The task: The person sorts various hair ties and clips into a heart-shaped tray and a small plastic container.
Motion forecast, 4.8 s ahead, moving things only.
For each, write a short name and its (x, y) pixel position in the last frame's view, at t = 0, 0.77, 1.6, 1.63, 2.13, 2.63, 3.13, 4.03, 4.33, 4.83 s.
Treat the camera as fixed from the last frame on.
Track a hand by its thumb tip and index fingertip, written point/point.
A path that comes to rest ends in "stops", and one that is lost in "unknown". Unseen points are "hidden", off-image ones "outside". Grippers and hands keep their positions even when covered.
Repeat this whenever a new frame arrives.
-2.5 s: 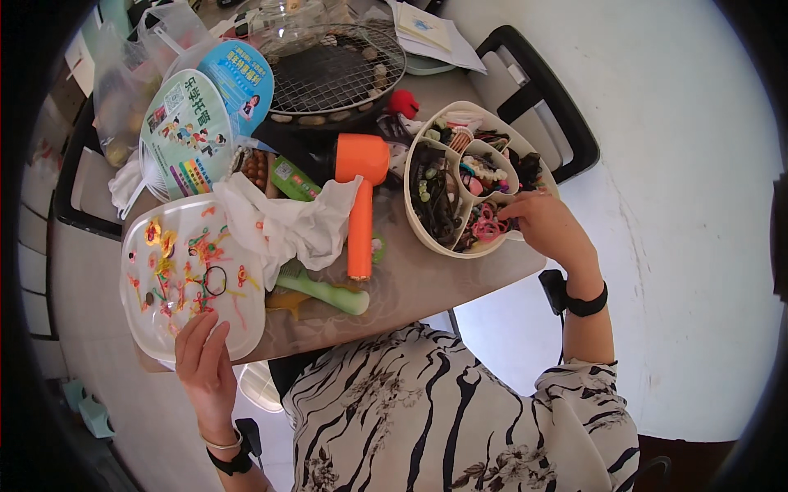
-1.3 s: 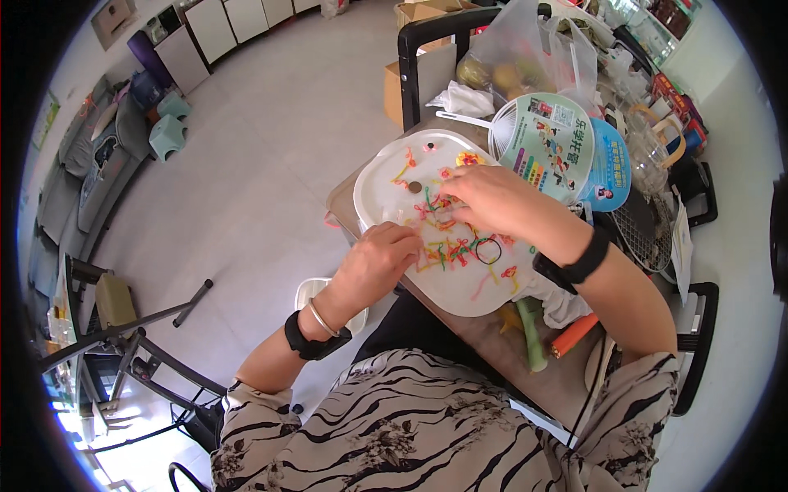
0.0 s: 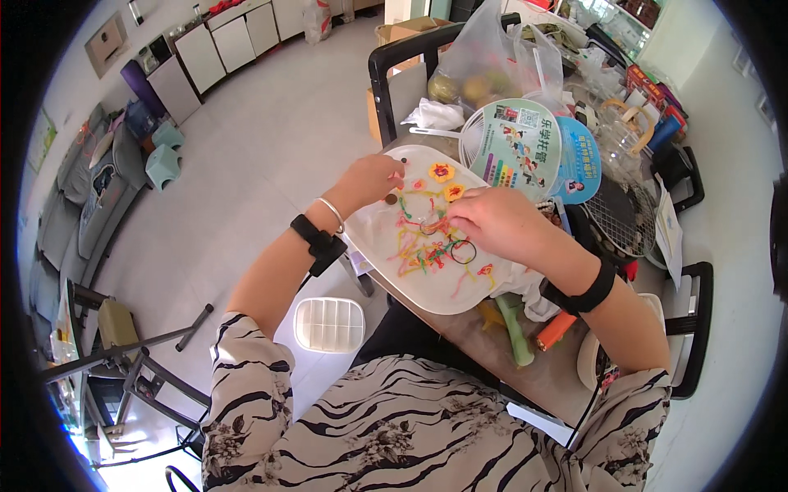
small pink hair elastic: (443, 221) (521, 295) (624, 359) (626, 369) hidden hidden hidden hidden hidden hidden
small pink hair elastic: hidden hidden hidden hidden hidden (408, 222) (501, 282) (606, 359) (631, 365) hidden
left hand: (398, 183)/(395, 179) (521, 297)/(517, 284) (574, 365)/(576, 359) (572, 364)/(573, 358) (447, 294)/(451, 286) (404, 224)/(403, 217) (493, 288)/(497, 283) (540, 361)/(548, 355) (457, 266)/(465, 265) (460, 284)/(471, 268)
right hand: (458, 225)/(459, 222) (531, 308)/(530, 298) (614, 374)/(616, 369) (621, 378)/(623, 374) (634, 353)/(634, 347) (511, 267)/(513, 264) (501, 297)/(504, 285) (617, 367)/(621, 365) (634, 375)/(635, 374) (614, 338)/(614, 332)

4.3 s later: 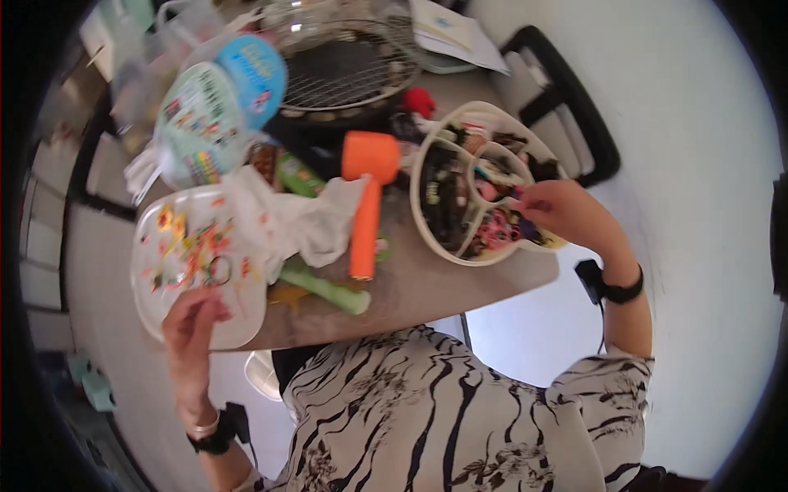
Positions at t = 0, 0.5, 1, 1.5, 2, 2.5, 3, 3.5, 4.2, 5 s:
bunch of small green hair elastics: hidden hidden hidden hidden hidden (210, 231) (173, 217) (162, 277) (199, 260) (170, 301)
small orange-pink hair elastic: (264, 221) (264, 221) (271, 224) (278, 227) (290, 218) hidden hidden hidden hidden hidden
left hand: (212, 306)/(218, 297) (237, 310)/(230, 290) (239, 293)/(234, 283) (242, 250)/(246, 229) (210, 239)/(210, 233) (200, 237)/(200, 229) (184, 226)/(183, 222) (164, 279)/(168, 267) (181, 262)/(191, 236) (156, 300)/(156, 278)
right hand: (530, 209)/(531, 205) (434, 219)/(429, 211) (275, 219)/(257, 225) (280, 212)/(272, 206) (295, 219)/(296, 211) (291, 225)/(288, 217) (220, 222)/(219, 211) (215, 230)/(217, 220) (183, 242)/(191, 239) (243, 229)/(244, 221)

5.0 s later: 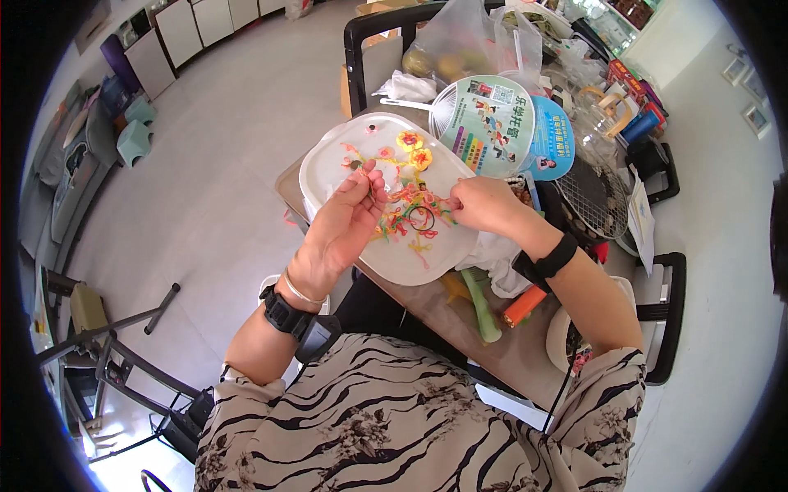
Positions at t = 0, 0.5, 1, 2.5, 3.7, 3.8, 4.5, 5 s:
bunch of small green hair elastics: (372, 191) (403, 194) (349, 197) (354, 196) (409, 156) (414, 155) (431, 142) (378, 138)
tangled clear and pink hair elastics: hidden hidden hidden (394, 175) (447, 144) (451, 144) (471, 131) (426, 115)
left hand: (361, 177)/(374, 165) (391, 180)/(408, 174) (343, 181)/(355, 171) (355, 182)/(364, 175) (444, 146)/(439, 149) (449, 148)/(442, 149) (468, 132)/(462, 128) (421, 130)/(416, 138)
right hand: (459, 212)/(460, 208) (418, 190)/(427, 188) (435, 201)/(433, 198) (409, 172)/(410, 167) (464, 143)/(451, 146) (465, 144)/(452, 145) (478, 153)/(467, 143) (455, 129)/(440, 121)

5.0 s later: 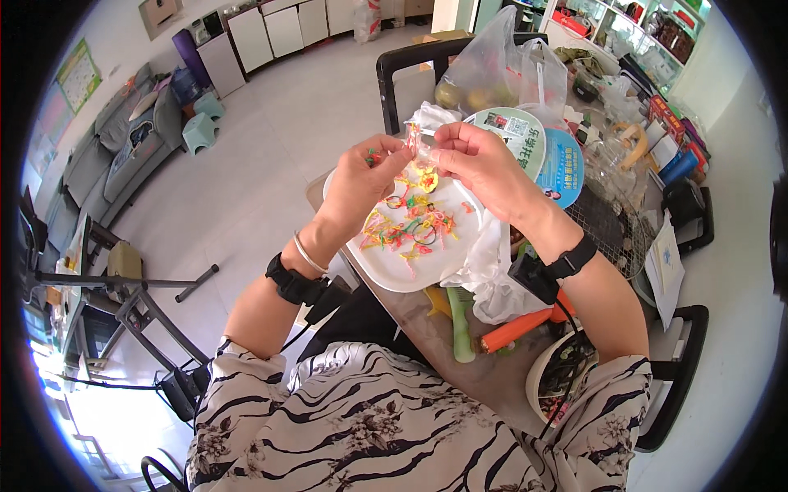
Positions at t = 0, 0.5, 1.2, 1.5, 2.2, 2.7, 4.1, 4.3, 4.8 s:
bunch of small green hair elastics: (371, 156) (362, 160) (384, 196) (406, 199) (397, 215) hidden hidden hidden hidden
tangled clear and pink hair elastics: (414, 139) (404, 139) (436, 179) (450, 181) hidden hidden hidden hidden hidden
left hand: (408, 152)/(408, 159) (395, 155)/(392, 159) (407, 189)/(409, 171) (441, 189)/(435, 200) (372, 180)/(418, 188) (325, 174)/(372, 183) (222, 253)/(232, 257) (251, 342)/(243, 325) (262, 357)/(262, 344)
right hand: (432, 151)/(427, 145) (436, 162)/(433, 163) (454, 172)/(451, 162) (453, 171)/(455, 159) (428, 194)/(432, 193) (426, 197)/(435, 190) (356, 160)/(373, 152) (290, 161)/(302, 153) (243, 160)/(248, 158)

